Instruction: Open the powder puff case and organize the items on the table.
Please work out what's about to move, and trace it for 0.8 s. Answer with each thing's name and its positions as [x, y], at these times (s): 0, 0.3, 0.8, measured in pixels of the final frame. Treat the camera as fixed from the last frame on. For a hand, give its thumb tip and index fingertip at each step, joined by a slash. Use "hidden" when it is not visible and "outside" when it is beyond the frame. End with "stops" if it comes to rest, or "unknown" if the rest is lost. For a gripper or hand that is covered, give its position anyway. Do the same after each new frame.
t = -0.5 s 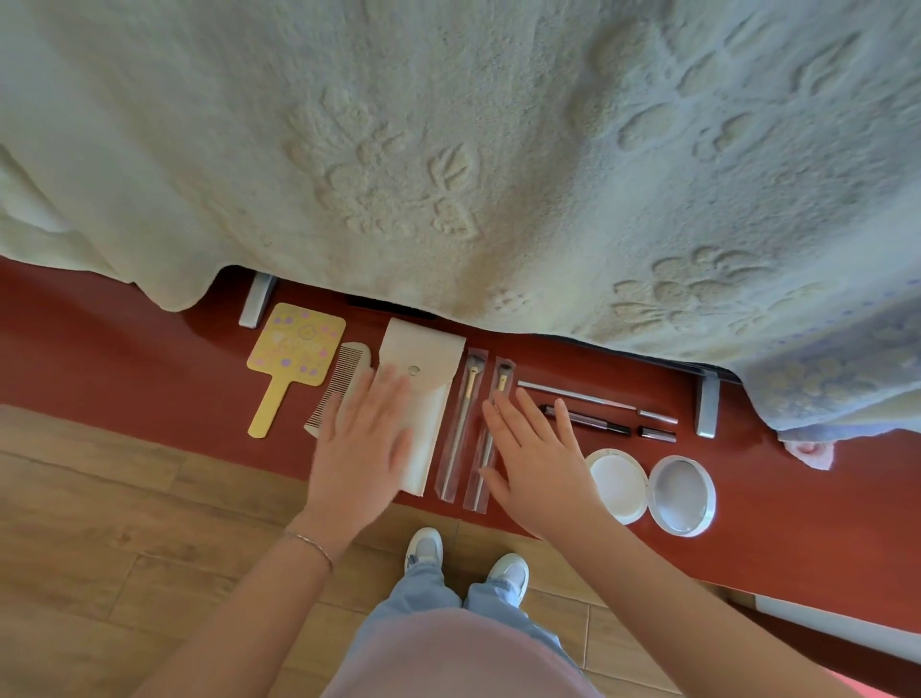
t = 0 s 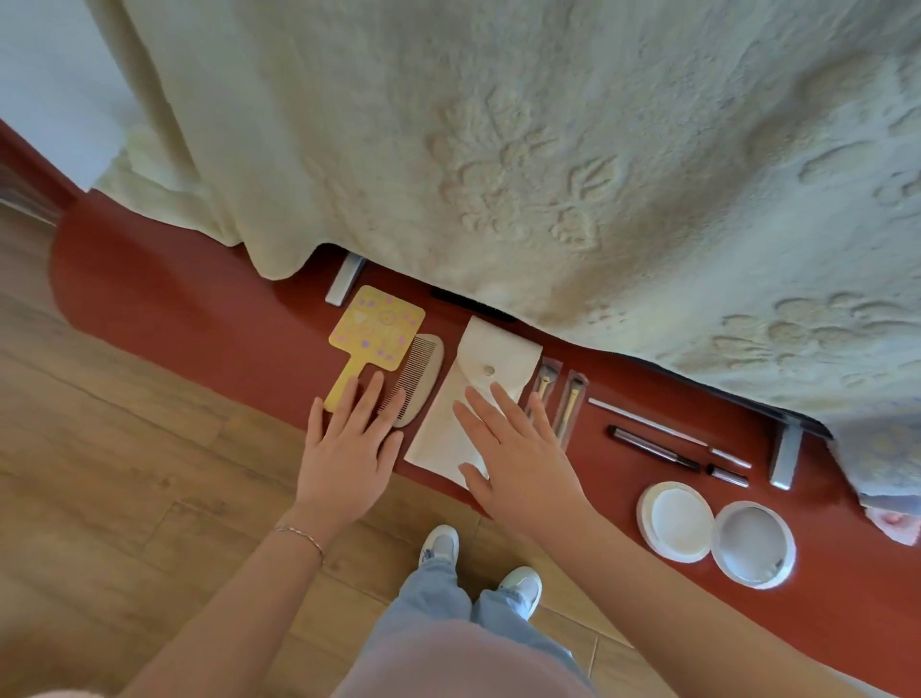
left hand: [396, 428]/[395, 400] [387, 427]/[397, 400] [367, 411]/[360, 379]
right hand: [461, 459]/[458, 399] [446, 451]/[442, 393] [405, 418]/[398, 375]

